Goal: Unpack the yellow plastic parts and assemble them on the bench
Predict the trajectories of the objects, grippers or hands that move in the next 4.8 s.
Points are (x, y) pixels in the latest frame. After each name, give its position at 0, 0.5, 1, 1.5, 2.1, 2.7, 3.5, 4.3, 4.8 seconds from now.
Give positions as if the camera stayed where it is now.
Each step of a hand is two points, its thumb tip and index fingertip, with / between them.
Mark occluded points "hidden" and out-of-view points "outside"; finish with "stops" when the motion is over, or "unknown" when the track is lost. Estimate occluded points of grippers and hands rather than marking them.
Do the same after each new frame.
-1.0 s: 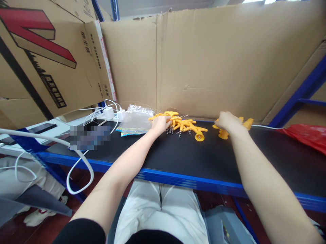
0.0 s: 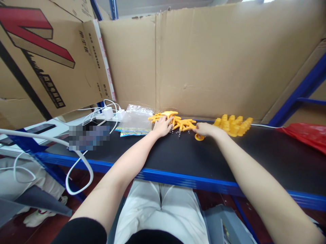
yellow corkscrew with bell-shaped sleeve: (200, 134) (204, 134) (202, 117) (187, 121) (186, 121) (185, 120) (186, 119) (187, 118) (205, 115)
left hand: (173, 124)/(173, 117) (173, 124)/(174, 117) (175, 123)/(174, 116) (177, 121)/(179, 115) (177, 123)/(178, 116) (177, 124)/(179, 118) (176, 123)/(177, 117) (175, 122)/(175, 116) (165, 118)/(167, 116)
right hand: (193, 131)/(197, 134) (196, 131)/(201, 126) (200, 121)/(203, 118) (185, 121)/(184, 120) (187, 123)/(188, 120) (189, 122)/(188, 121) (191, 120)/(189, 118) (192, 120)/(189, 117) (198, 115)/(201, 114)

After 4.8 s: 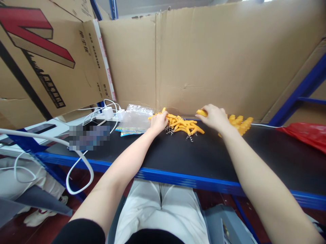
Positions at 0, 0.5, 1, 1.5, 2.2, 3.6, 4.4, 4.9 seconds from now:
yellow corkscrew with bell-shaped sleeve: (205, 115) (216, 124) (216, 127) hidden hidden hidden hidden hidden
yellow T-handle corkscrew: hidden hidden hidden hidden hidden hidden (179, 122) (170, 113)
left hand: (165, 118)/(167, 115) (167, 123)/(170, 115) (163, 123)/(167, 116) (166, 120)/(170, 120) (167, 115)/(169, 114) (127, 116)/(115, 108) (172, 127)/(173, 125) (171, 120)/(170, 116)
right hand: (198, 115)/(201, 114) (209, 123)/(215, 123) (216, 123)/(217, 120) (203, 119)/(205, 117) (191, 128)/(192, 127) (196, 124)/(196, 125) (192, 126)/(193, 127) (187, 128)/(191, 130)

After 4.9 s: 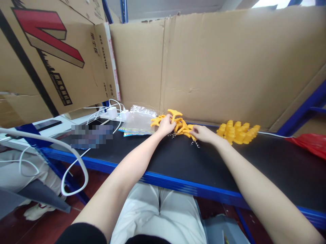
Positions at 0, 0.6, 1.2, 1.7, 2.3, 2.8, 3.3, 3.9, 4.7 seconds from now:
yellow T-handle corkscrew: (174, 116) (172, 115) (170, 114) (168, 110) (177, 121) (181, 123) (180, 122) (180, 124) (177, 126)
yellow plastic corkscrew sleeve: hidden hidden (217, 137) (213, 133) (205, 128) (199, 125) (201, 121) (194, 125) (188, 128)
left hand: (174, 123)/(174, 119) (171, 118)/(174, 116) (171, 117)/(172, 114) (168, 111)/(170, 109) (178, 124)/(179, 121) (181, 125)/(179, 122) (178, 124)/(177, 120) (177, 125)/(177, 122) (176, 129)/(175, 125)
right hand: (190, 132)/(194, 135) (214, 123)/(217, 122) (218, 134)/(218, 132) (210, 131)/(216, 129) (200, 132)/(202, 128) (195, 130)/(198, 125) (200, 123)/(199, 120) (196, 127)/(190, 122) (192, 130)/(185, 125)

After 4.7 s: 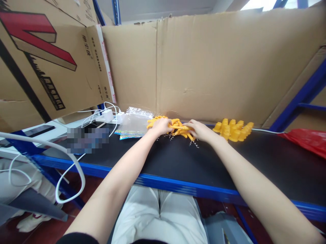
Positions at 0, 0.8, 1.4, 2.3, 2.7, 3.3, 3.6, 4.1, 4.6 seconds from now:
right hand: (189, 130)/(182, 125) (183, 131)/(182, 127) (181, 131)/(181, 126) (186, 130)/(187, 126) (185, 122)/(185, 131) (185, 125)/(187, 129) (182, 127)/(185, 127) (180, 132)/(178, 128) (180, 132)/(181, 130)

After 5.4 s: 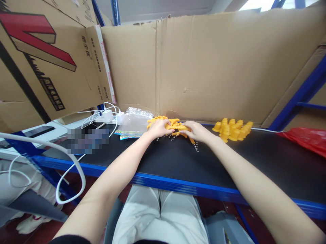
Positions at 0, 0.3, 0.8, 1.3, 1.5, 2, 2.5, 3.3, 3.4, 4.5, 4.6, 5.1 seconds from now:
yellow T-handle corkscrew: (171, 127) (171, 127) (171, 127) (171, 127) (170, 126) (169, 125) (192, 112) (203, 124) stops
yellow plastic corkscrew sleeve: (183, 128) (183, 128) (184, 129) (184, 129) (183, 129) (183, 128) (202, 117) (209, 127) stops
left hand: (174, 131)/(170, 126) (175, 130)/(170, 126) (174, 131)/(169, 127) (173, 131)/(169, 126) (170, 130)/(168, 126) (167, 128)/(167, 125) (164, 124)/(165, 114) (167, 129)/(168, 130) (170, 131)/(171, 131) (169, 129)/(173, 125) (172, 128)/(176, 125) (194, 134)/(198, 133)
right hand: (180, 131)/(180, 129) (180, 131)/(180, 130) (180, 132)/(180, 130) (180, 132)/(179, 130) (181, 132)/(178, 130) (181, 132)/(178, 127) (196, 119)/(200, 115) (205, 129)/(209, 127) (203, 129)/(208, 126) unknown

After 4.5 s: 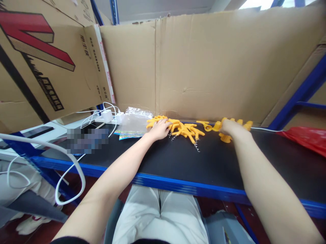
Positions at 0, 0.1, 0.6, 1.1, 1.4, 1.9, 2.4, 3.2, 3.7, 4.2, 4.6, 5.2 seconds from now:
yellow plastic corkscrew sleeve: hidden hidden hidden hidden (205, 136) (198, 132) (191, 131) (192, 134) (192, 130) (186, 130) (184, 129) (184, 127)
yellow T-handle corkscrew: (197, 134) (197, 134) (197, 134) (195, 134) (192, 132) (192, 119) (173, 120) (172, 129) stops
yellow T-handle corkscrew: (192, 139) (192, 139) (192, 139) (192, 139) (186, 141) (190, 142) stops
left hand: (169, 129)/(173, 125) (172, 128)/(176, 125) (194, 134)/(198, 133) (191, 137)/(197, 137) (185, 136)/(193, 136) (188, 125)/(195, 124) (169, 123)/(174, 118) (167, 132)/(168, 127) stops

